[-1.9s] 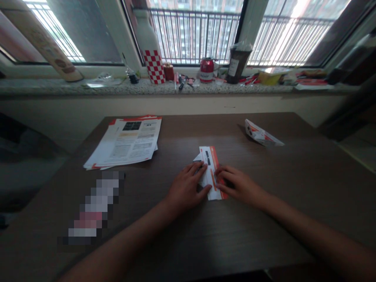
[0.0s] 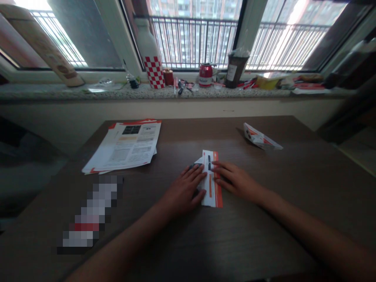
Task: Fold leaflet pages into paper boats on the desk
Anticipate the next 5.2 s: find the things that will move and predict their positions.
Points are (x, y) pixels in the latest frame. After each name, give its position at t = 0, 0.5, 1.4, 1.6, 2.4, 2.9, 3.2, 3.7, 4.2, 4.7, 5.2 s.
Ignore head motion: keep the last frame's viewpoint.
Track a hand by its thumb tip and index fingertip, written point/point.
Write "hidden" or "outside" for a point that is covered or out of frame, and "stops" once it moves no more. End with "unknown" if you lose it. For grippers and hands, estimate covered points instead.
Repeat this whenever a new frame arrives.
white and red leaflet page, partly folded: (209, 178) (206, 175) (207, 172) (207, 172) (208, 172) (208, 173) (208, 173) (208, 171) (206, 169) (211, 174) (210, 179)
left hand: (205, 192)/(209, 174) (191, 186)/(207, 179) (203, 194)/(208, 177) (203, 194)/(208, 177) (199, 189)/(204, 177) (198, 185)/(203, 177) (198, 187)/(203, 177) (200, 185)/(203, 177) (188, 182)/(198, 175) (188, 171)/(186, 171) (191, 175)/(191, 168)
right hand: (217, 181)/(210, 172) (219, 180)/(212, 167) (217, 192)/(212, 169) (223, 188)/(219, 166) (224, 184)/(217, 167) (224, 183)/(218, 172) (224, 185)/(219, 172) (225, 185)/(218, 173) (230, 173)/(222, 171) (236, 166)/(233, 167) (227, 171)/(225, 166)

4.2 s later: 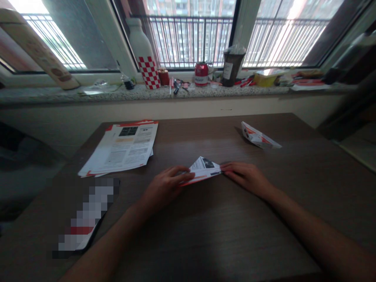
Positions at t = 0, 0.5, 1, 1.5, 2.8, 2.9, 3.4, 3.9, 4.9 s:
white and red leaflet page, partly folded: (203, 170) (207, 175) (208, 180) (206, 183) (207, 190) (207, 190) (201, 188) (200, 184) (208, 192)
left hand: (184, 183)/(195, 177) (184, 173)/(182, 172) (188, 177)/(188, 169) (187, 178)/(192, 165) (192, 193)/(204, 185) (192, 191)/(203, 185) (185, 181)/(199, 175) (195, 192)/(199, 172) (197, 193)/(205, 179)
right hand: (228, 174)/(219, 172) (233, 167)/(230, 168) (225, 171)/(223, 167) (224, 175)/(223, 170) (221, 185)/(212, 180) (221, 186)/(212, 181) (219, 202)/(208, 186) (219, 208)/(207, 190) (223, 183)/(214, 178)

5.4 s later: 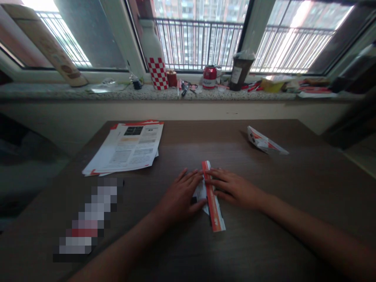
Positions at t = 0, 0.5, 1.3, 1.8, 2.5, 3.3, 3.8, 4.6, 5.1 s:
left hand: (205, 201)/(207, 179) (212, 205)/(210, 179) (213, 197)/(210, 178) (212, 199)/(211, 177) (212, 200)/(210, 176) (212, 201)/(210, 176) (211, 196)/(209, 175) (210, 193)/(209, 179) (208, 194)/(209, 179)
right hand: (215, 195)/(204, 182) (213, 189)/(204, 180) (210, 190)/(203, 169) (210, 189)/(203, 170) (210, 187)/(204, 170) (211, 182)/(203, 170) (216, 187)/(207, 177) (219, 206)/(209, 193) (223, 231)/(211, 214)

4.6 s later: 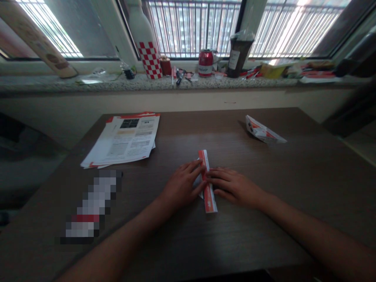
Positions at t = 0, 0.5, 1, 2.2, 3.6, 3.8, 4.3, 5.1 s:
right hand: (216, 193)/(206, 182) (219, 216)/(207, 201) (220, 218)/(206, 201) (220, 218)/(205, 201) (210, 162)/(211, 163) stops

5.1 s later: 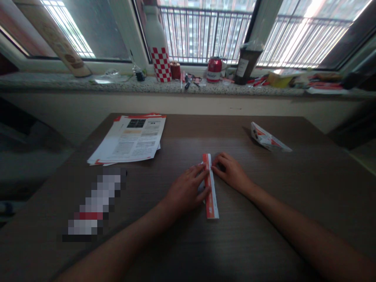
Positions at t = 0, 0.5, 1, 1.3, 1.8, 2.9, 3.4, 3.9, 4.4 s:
right hand: (213, 168)/(214, 168) (212, 163)/(214, 164) (211, 152)/(212, 153) (211, 163)/(213, 163) (212, 167)/(214, 167) (212, 174)/(213, 172) (213, 186)/(216, 182) (215, 206)/(218, 201) (216, 221)/(219, 209)

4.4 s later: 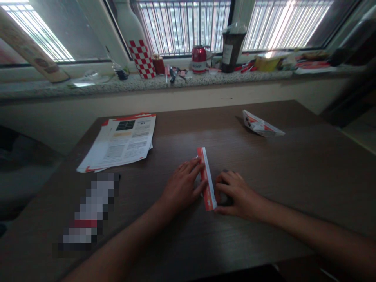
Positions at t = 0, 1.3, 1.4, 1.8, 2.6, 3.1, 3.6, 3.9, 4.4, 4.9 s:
white and red leaflet page, partly folded: (205, 179) (203, 167) (203, 166) (203, 166) (205, 166) (206, 167) (205, 166) (205, 164) (210, 157) (210, 160)
left hand: (205, 182)/(205, 166) (197, 182)/(205, 170) (198, 182)/(206, 169) (201, 189)/(209, 170) (200, 186)/(206, 172) (198, 181)/(203, 173) (198, 178)/(203, 173) (196, 172)/(200, 169) (197, 170)/(203, 165) (196, 173)/(205, 170)
right hand: (216, 213)/(218, 201) (218, 175)/(211, 169) (219, 174)/(211, 168) (216, 188)/(209, 165) (222, 173)/(216, 155) (220, 174)/(214, 168) (219, 170)/(214, 168) (221, 170)/(213, 162) (214, 178)/(206, 169) (217, 174)/(209, 173)

